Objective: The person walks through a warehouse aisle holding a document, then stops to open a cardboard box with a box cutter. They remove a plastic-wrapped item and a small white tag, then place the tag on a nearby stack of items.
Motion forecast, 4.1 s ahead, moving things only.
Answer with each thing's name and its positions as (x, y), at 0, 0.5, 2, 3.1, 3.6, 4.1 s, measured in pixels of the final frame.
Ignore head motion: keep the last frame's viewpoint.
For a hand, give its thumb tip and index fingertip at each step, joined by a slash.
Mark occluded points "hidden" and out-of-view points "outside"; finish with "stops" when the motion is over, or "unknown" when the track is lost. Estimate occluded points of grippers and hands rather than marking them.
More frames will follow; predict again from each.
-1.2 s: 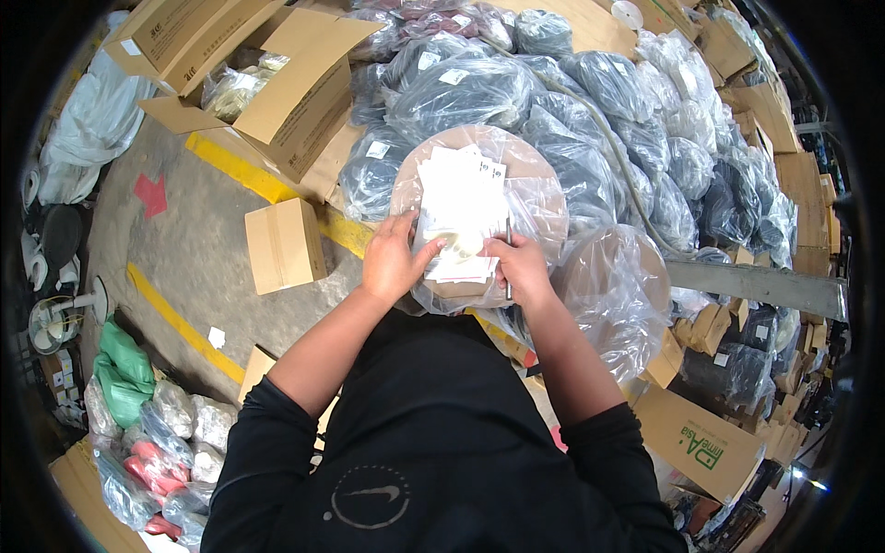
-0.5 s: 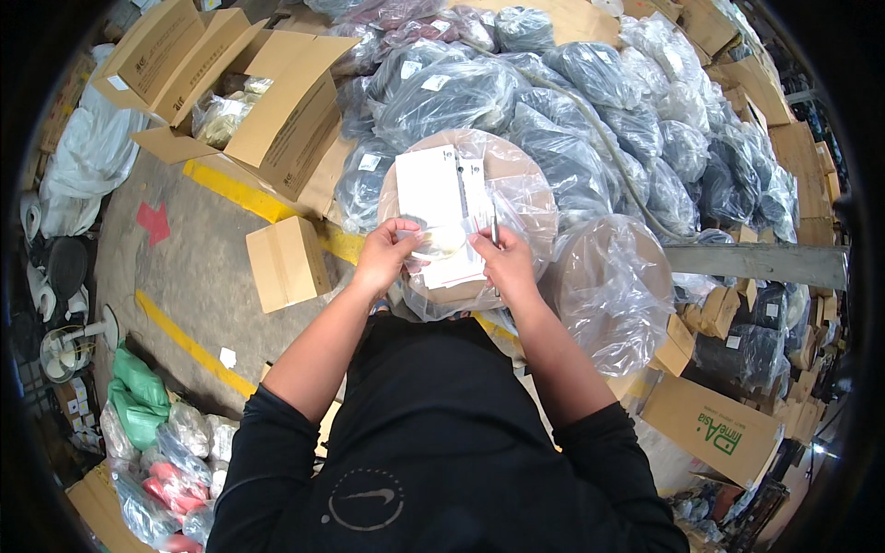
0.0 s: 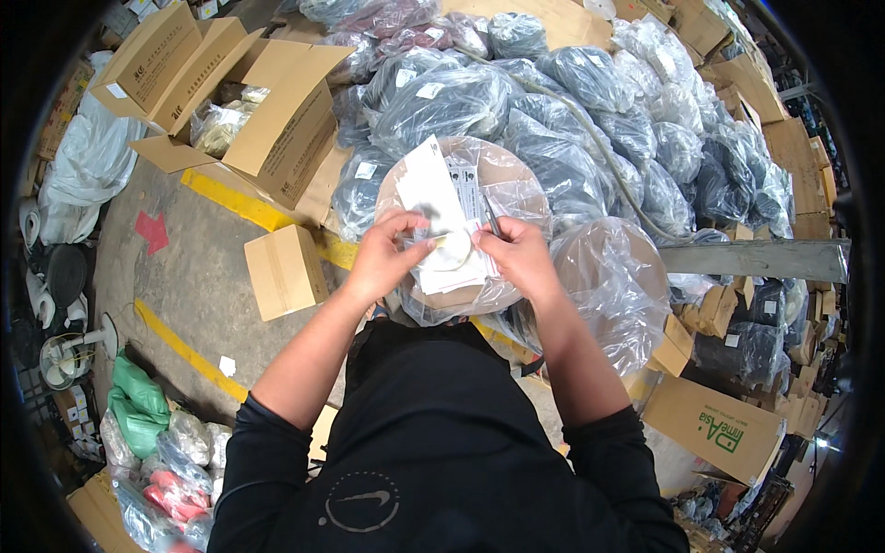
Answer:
small clear plastic bag of rubber bands: (449, 249) (470, 256) (475, 269) (475, 238) (466, 237) (466, 237)
slim dark box cutter: (494, 221) (508, 212) (516, 231) hidden (421, 270) (406, 235)
left hand: (428, 243)/(429, 233) (477, 228)/(479, 226) (491, 243)/(492, 240) (471, 226)/(468, 220) (437, 271)/(444, 284) (418, 257)/(417, 254)
right hand: (475, 236)/(477, 243) (494, 234)/(497, 240) (499, 247)/(510, 255) (534, 323)/(537, 307) (530, 353)/(530, 338) (464, 375)/(465, 369)

